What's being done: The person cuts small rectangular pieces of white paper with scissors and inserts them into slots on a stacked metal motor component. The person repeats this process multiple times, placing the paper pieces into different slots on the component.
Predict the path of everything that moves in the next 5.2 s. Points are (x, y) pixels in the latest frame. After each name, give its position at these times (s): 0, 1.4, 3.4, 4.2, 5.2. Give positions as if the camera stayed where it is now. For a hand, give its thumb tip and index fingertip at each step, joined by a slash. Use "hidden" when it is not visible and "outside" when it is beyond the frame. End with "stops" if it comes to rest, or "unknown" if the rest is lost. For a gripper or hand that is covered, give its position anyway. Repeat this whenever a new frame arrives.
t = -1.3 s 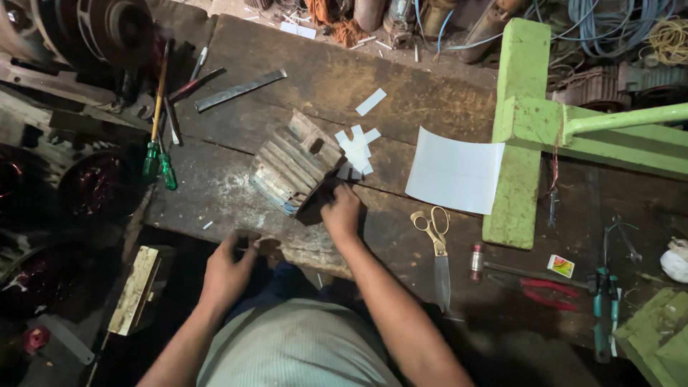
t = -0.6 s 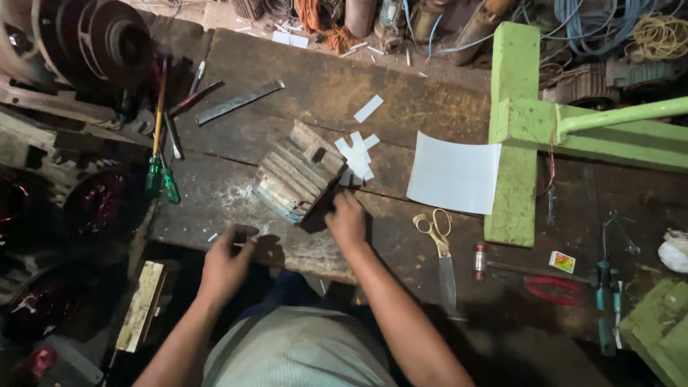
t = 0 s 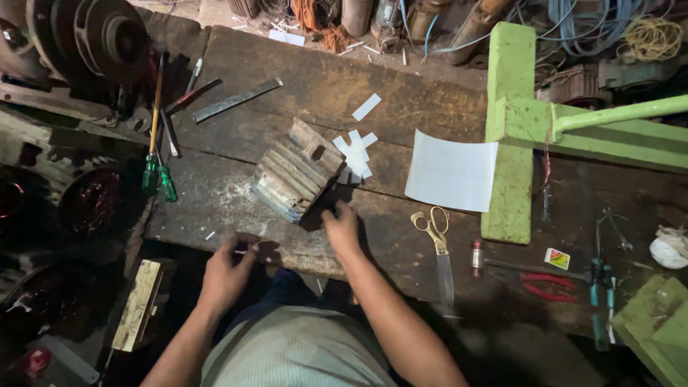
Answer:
gold-handled scissors: (440, 245) (440, 245) (440, 245) (440, 245) (460, 295)
small white paper strip: hidden (405, 305) hidden (390, 352) (439, 270)
left hand: (256, 251)/(252, 245) (404, 303)/(395, 288) (385, 296)/(389, 282) (390, 340)/(390, 329) (424, 315)/(445, 294)
right hand: (325, 210)/(331, 203) (422, 293)/(425, 283) unknown

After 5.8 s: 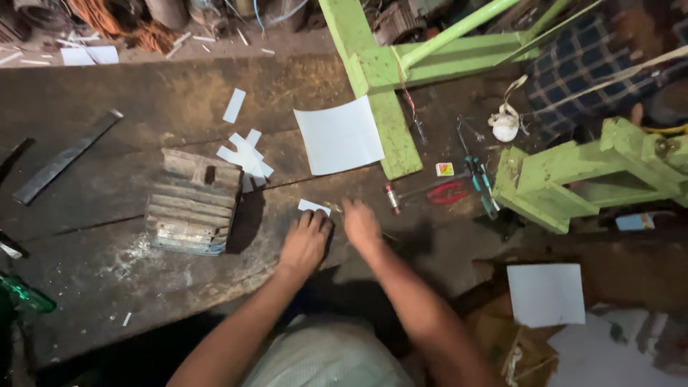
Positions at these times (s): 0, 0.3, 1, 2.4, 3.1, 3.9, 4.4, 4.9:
gold-handled scissors: (338, 209) (350, 216) (360, 209) (345, 174) (369, 189) stops
small white paper strip: (314, 207) (318, 204) hidden hidden (328, 215) hidden hidden hidden
left hand: (321, 238)/(327, 223) (320, 236)/(332, 219) (318, 206)/(323, 194) (324, 192)/(328, 178) (318, 216)/(311, 212) (271, 257)/(258, 255) (274, 255)/(265, 254) (265, 240)/(254, 237)
right hand: (342, 214)/(345, 203) (336, 210)/(334, 208) (339, 208)/(348, 207) (344, 176)/(358, 171) (330, 222)/(328, 207) (290, 199)/(284, 188) (292, 205)/(292, 196) (294, 201)/(295, 187)

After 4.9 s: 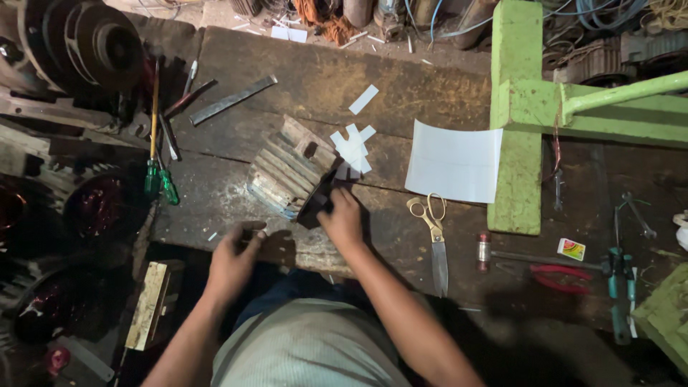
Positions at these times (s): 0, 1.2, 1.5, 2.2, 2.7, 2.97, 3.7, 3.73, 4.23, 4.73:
ribbed metal motor housing: (291, 168) (293, 186) (288, 199) (287, 208) (285, 216) (271, 228) (301, 257) stops
small white paper strip: hidden hidden hidden hidden hidden hidden (385, 352) (389, 358) (408, 382) (402, 373)
left hand: (261, 233)/(258, 226) (229, 203)/(235, 199) (219, 217)/(229, 215) (219, 219)/(218, 217) (213, 201)/(219, 197) (206, 226)/(217, 212) (359, 355)/(354, 337) (368, 360)/(363, 341) (403, 384)/(393, 371) (402, 379)/(401, 366)
right hand: (324, 211)/(332, 197) (305, 169)/(304, 172) (294, 184)/(291, 185) (288, 196)/(288, 199) (288, 228)/(295, 222) (307, 209)/(309, 194) (407, 350)/(407, 337) (409, 352)/(408, 339) outside/(421, 382) (416, 348)/(421, 348)

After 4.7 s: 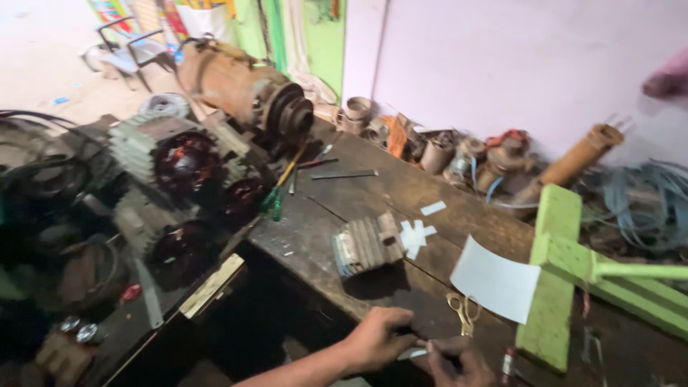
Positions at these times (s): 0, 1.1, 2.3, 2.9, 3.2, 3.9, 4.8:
gold-handled scissors: (467, 322) (467, 322) (467, 322) (446, 338) (413, 345) (443, 351) (442, 355)
small white paper strip: (415, 352) hidden hidden (399, 293) (402, 293) (389, 288) (405, 297)
left hand: (418, 341)/(421, 328) (403, 292)/(413, 281) (365, 302)/(370, 292) (389, 319)/(400, 312) (382, 321)/(402, 309) (394, 318)/(414, 314) (406, 328)/(413, 324)
right hand: (432, 345)/(439, 344) (413, 302)/(416, 299) (382, 331)/(385, 325) (432, 322)/(450, 317) (414, 334)/(424, 325) (426, 325)/(429, 330) (432, 338)/(447, 341)

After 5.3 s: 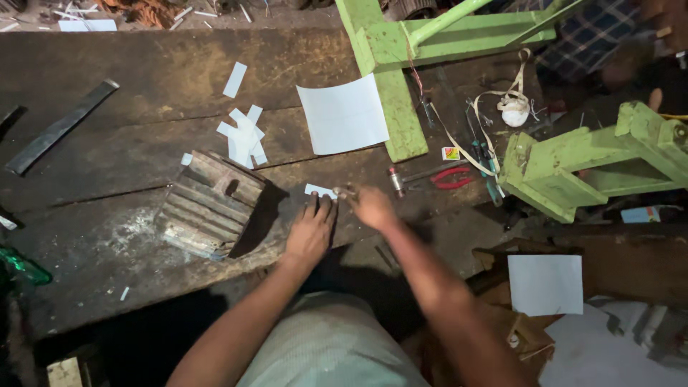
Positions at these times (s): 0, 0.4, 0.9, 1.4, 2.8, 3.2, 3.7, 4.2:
ribbed metal motor housing: (211, 205) (211, 205) (211, 205) (250, 189) (271, 195) (280, 193) stops
gold-handled scissors: (347, 195) (349, 189) (387, 176) stops
small white paper strip: (320, 191) (329, 187) (374, 186) (354, 206) hidden (327, 204) (341, 231) hidden
left hand: (329, 223)/(334, 200) (340, 214)/(343, 200) (362, 189)/(363, 174) (314, 184)/(301, 158) (303, 169)/(280, 147) (299, 190)/(279, 171) (328, 233)/(320, 235) (287, 218)/(260, 203)
right hand: (345, 193)/(350, 182) (360, 190)/(357, 179) (377, 196)/(385, 172) (351, 210)/(350, 197) (315, 208)/(308, 190) (323, 206)/(325, 191) (339, 240)/(338, 223) (309, 217)/(307, 205)

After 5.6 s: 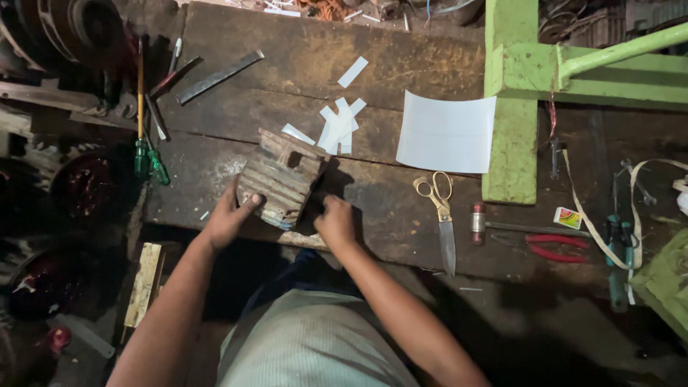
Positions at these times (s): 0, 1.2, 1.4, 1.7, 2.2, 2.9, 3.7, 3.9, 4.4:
small white paper strip: hidden (358, 203) (354, 224) (355, 231) (370, 251) (348, 269) (333, 243) (329, 238) (312, 254)
small white paper strip: hidden hidden hidden (359, 203) (350, 160) stops
left hand: (261, 195)/(243, 169) (261, 250)/(247, 234) (301, 269)/(296, 254) (330, 274)/(341, 242) (348, 220)/(356, 195) (343, 268)/(342, 257) (299, 259)/(295, 241) (288, 254)/(290, 222) (268, 256)/(266, 240)
right hand: (320, 214)/(322, 198) (351, 258)/(356, 229) (355, 269)/(354, 254) (354, 275)/(354, 252) (385, 277)/(383, 264) (358, 280)/(363, 272) (357, 236)/(360, 233) (353, 238)/(360, 228) (331, 252)/(334, 247)

